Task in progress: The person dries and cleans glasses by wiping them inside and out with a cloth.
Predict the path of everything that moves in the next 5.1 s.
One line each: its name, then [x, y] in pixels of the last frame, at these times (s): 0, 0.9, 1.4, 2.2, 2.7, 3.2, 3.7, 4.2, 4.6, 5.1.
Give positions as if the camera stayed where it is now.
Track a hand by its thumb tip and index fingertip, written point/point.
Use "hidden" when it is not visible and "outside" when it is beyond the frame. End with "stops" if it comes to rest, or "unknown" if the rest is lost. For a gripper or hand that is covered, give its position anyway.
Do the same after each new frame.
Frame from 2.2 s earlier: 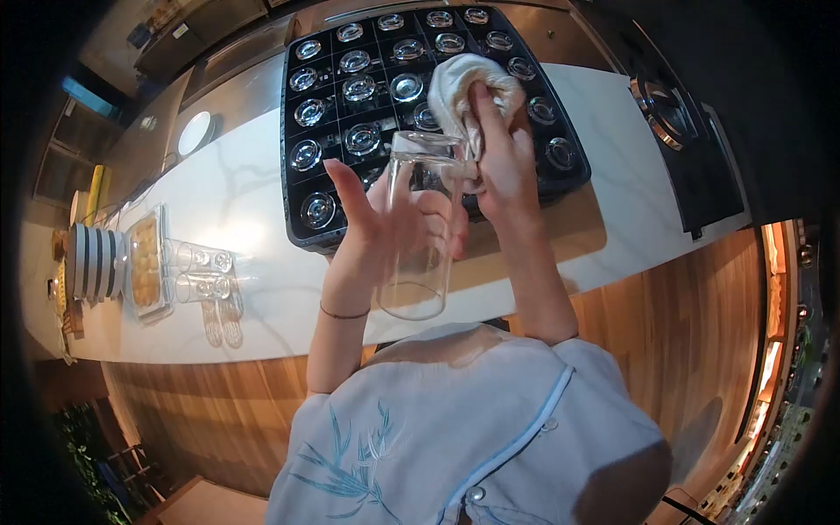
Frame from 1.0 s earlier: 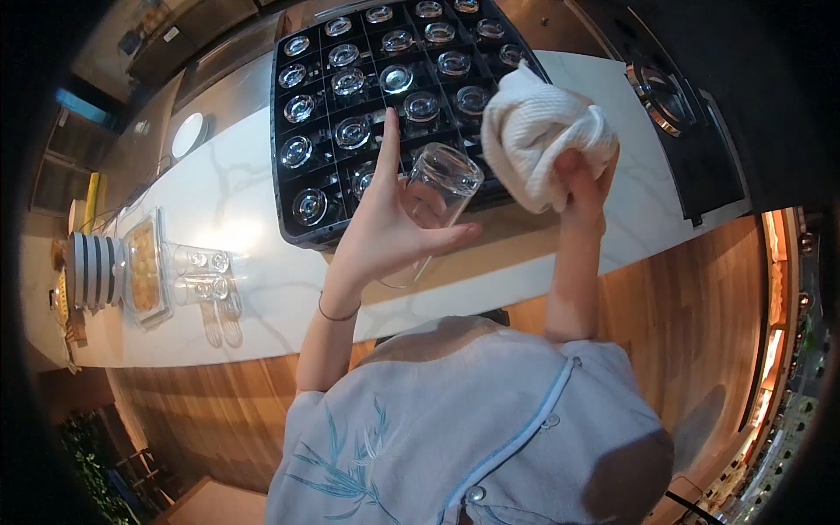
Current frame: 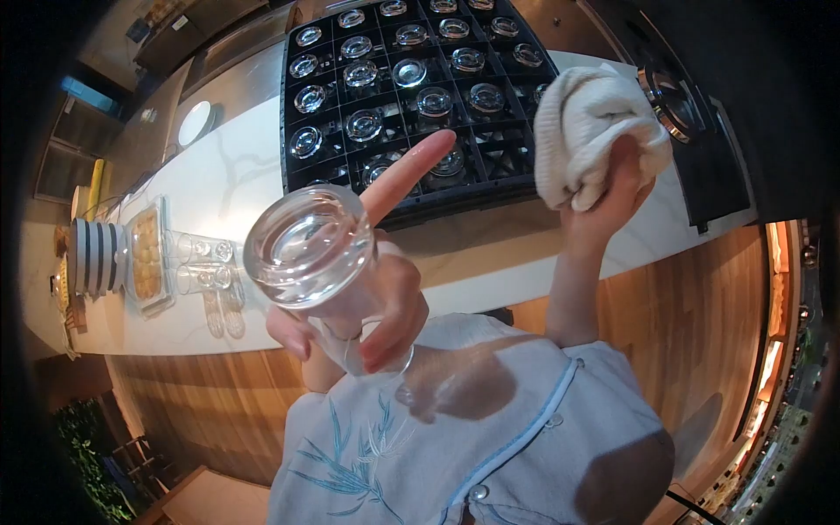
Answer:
tall clear drinking glass: [333, 278] [403, 179] [371, 134] [343, 153] [471, 100] [533, 149] [503, 137] [506, 156] stops
white cloth: [595, 131] [451, 151] [403, 186] [425, 247] [554, 220] [530, 202] [603, 215] [594, 193] [561, 177] [529, 265]
left hand: [332, 367]/[444, 165] [450, 199]/[374, 104] [316, 127]/[382, 109] [295, 148]/[322, 111] [451, 63]/[441, 49] [541, 168]/[502, 118] [533, 157]/[515, 113] [521, 173]/[506, 130] [535, 166]/[541, 148] [593, 272]/[585, 216]
right hand: [584, 160]/[630, 138] [445, 155]/[450, 121] [402, 222]/[405, 159] [440, 217]/[412, 204] [592, 206]/[563, 180] [551, 177]/[524, 159] [627, 211]/[613, 195] [630, 210]/[610, 173] [598, 221]/[585, 184] [561, 294]/[582, 203]

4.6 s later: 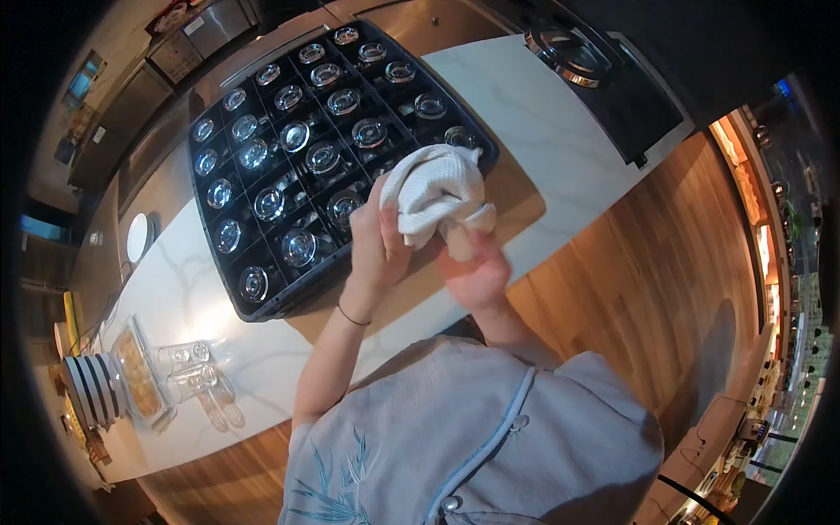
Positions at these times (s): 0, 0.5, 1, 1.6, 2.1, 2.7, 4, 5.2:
white cloth: [436, 193] [436, 289] [525, 270] [522, 267] [526, 263] [520, 159] [350, 238] [339, 226]
tall clear drinking glass: [458, 139] [458, 139] [458, 139] [459, 127] [441, 85] [465, 209] [307, 221] [315, 248]
left hand: [398, 199]/[409, 173] [503, 270]/[477, 219] [450, 166]/[445, 126] [473, 152]/[453, 116] [448, 101]/[482, 84] [495, 190]/[488, 173] [253, 223]/[324, 198] [264, 238]/[294, 195]
right hand: [491, 218]/[469, 186] [482, 301]/[472, 206] [556, 255]/[530, 218] [555, 257]/[532, 217] [559, 239]/[529, 211] [543, 164]/[524, 133] [371, 292]/[350, 260] [349, 216]/[330, 175]

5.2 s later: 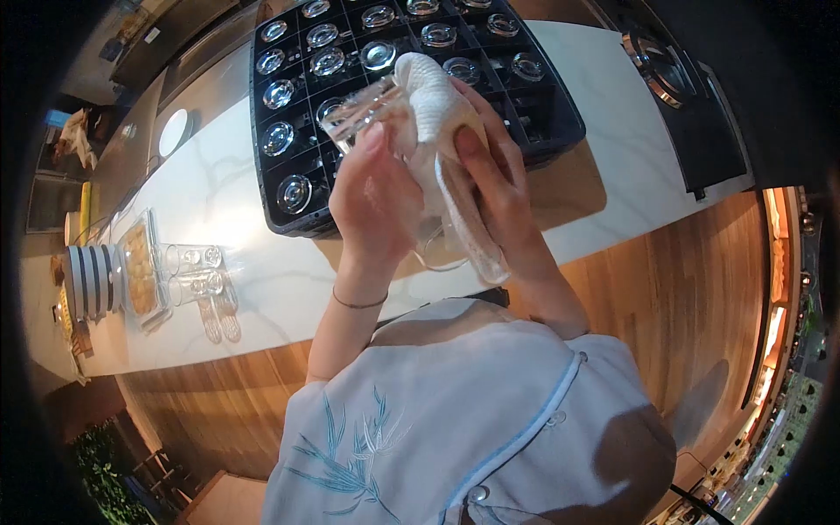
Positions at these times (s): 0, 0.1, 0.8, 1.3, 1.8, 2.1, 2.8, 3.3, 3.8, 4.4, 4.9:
white cloth: [442, 144] [436, 156] [526, 136] [497, 156] [498, 145] [500, 137] [461, 140] [484, 137] [458, 112] [439, 166] [419, 205]
tall clear drinking glass: [398, 164] [380, 160] [479, 154] [481, 137] [517, 136] [520, 133] [457, 152] [425, 162] [418, 191] [384, 154] [295, 173]
left hand: [341, 136]/[391, 99] [316, 136]/[367, 94] [488, 211]/[416, 118] [488, 197]/[425, 137] [471, 212]/[454, 169] [472, 213]/[399, 122] [478, 213]/[380, 141] [464, 229]/[399, 169] [436, 224]/[403, 169] [419, 204]/[321, 149] [229, 199]/[242, 160]
right hand: [463, 136]/[444, 89] [469, 138]/[439, 104] [545, 123]/[516, 95] [582, 140]/[511, 85] [580, 121]/[513, 72] [596, 124]/[526, 68] [577, 132]/[494, 69] [481, 262]/[467, 129] [467, 73]/[428, 73] [470, 95]/[416, 96] [428, 193]/[400, 155]

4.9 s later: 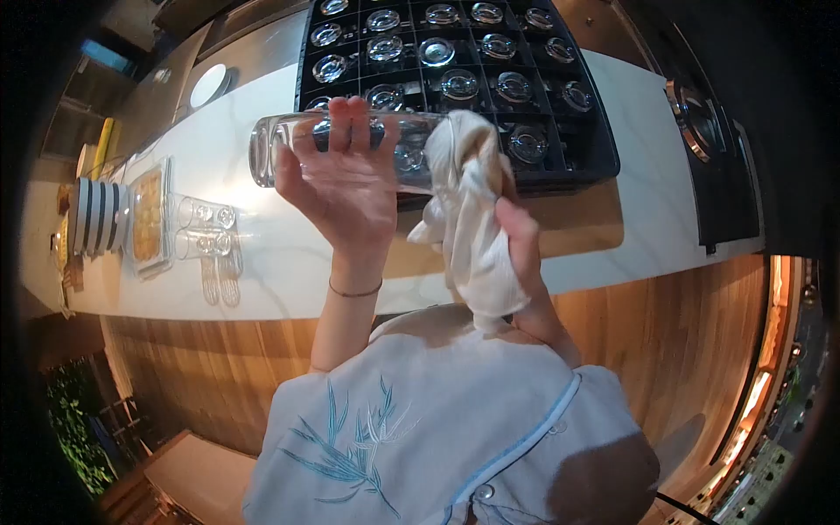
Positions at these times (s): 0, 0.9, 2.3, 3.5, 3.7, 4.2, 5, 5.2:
white cloth: [470, 210] [431, 213] [413, 227] [398, 217] [399, 192] [390, 196] [431, 180] [438, 169]
tall clear drinking glass: [352, 151] [385, 196] [365, 199] [367, 206] [368, 191] [365, 187] [408, 173] [424, 164]
left hand: [276, 162]/[300, 124] [318, 186]/[365, 135] [275, 218]/[352, 135] [296, 238]/[356, 143] [311, 212]/[349, 131] [283, 200]/[348, 126] [386, 200]/[405, 94] [375, 166]/[390, 92]
right hand: [483, 201]/[459, 158] [426, 211]/[484, 136] [439, 282]/[399, 262] [471, 250]/[433, 253] [461, 234]/[454, 228] [557, 202]/[485, 202] [510, 211]/[482, 196] [514, 197]/[508, 173]

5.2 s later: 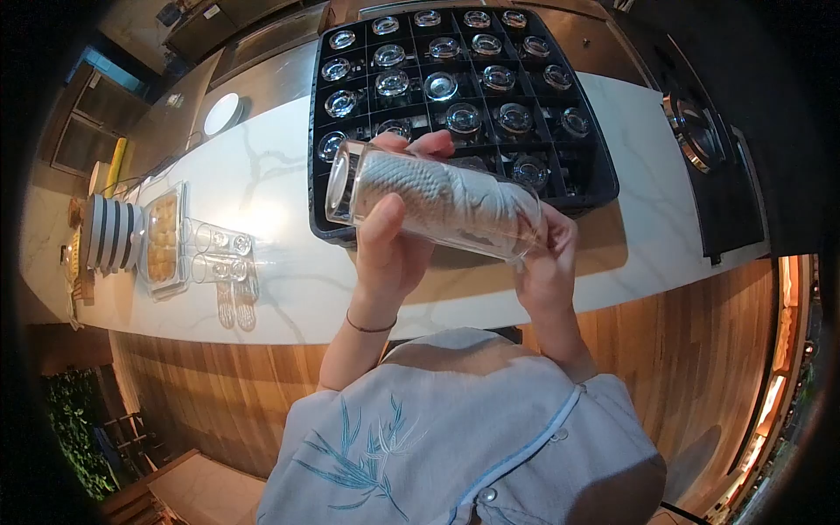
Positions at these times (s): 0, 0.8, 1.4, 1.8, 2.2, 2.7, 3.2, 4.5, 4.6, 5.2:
white cloth: [444, 203] [566, 170] [453, 217] [535, 161] [458, 164] [426, 190] [486, 157] [521, 291] [515, 295] [505, 200]
tall clear drinking glass: [430, 201] [377, 194] [334, 170] [346, 153] [374, 176] [390, 172] [390, 166] hidden hidden hidden
left hand: [389, 203]/[399, 136] [341, 184]/[352, 122] [244, 176]/[279, 111] [264, 158]/[289, 130] [271, 170]/[310, 116] [293, 162]/[342, 108] [294, 170]/[360, 120] unknown
right hand: [512, 226]/[506, 204] [594, 206]/[593, 154] [501, 173]/[455, 156] [601, 157]/[562, 118] [542, 145]/[490, 113] [498, 154]/[444, 145] [517, 180]/[518, 125] [537, 278]/[505, 285] [548, 294]/[514, 303] [567, 186]/[488, 142]

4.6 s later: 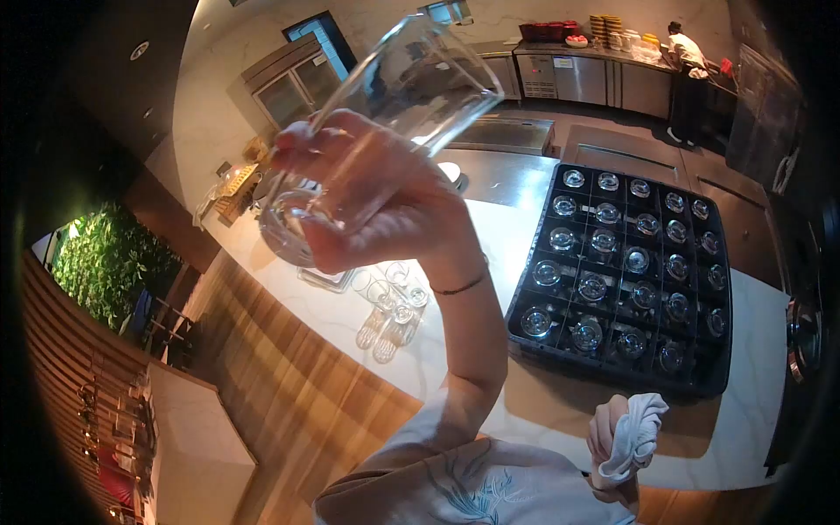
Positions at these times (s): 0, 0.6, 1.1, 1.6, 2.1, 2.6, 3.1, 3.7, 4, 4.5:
white cloth: [634, 436] [655, 373] [676, 322] [663, 337] [685, 354] [653, 342] [649, 327] [708, 464] [709, 472] [709, 454]
tall clear drinking glass: [381, 138] [417, 169] [600, 297] [609, 329] [617, 304] [627, 315] [640, 346] [725, 392] [738, 351] [712, 365]
left hand: [302, 233]/[274, 167] [344, 279]/[300, 182] [516, 370]/[509, 258] [566, 368]/[531, 282] [560, 268]/[571, 258] [618, 313]/[613, 269] [644, 350]/[641, 322] [712, 403]/[727, 375] [731, 369]/[739, 330] [705, 390]/[713, 355]
right hand: [654, 441]/[629, 442] [694, 376]/[662, 329] [706, 389]/[716, 318] [604, 374]/[662, 295] [719, 344]/[746, 322] [631, 378]/[663, 301] [686, 307]/[667, 290] [733, 462]/[731, 442] [734, 474]/[730, 462] [737, 462]/[735, 440]

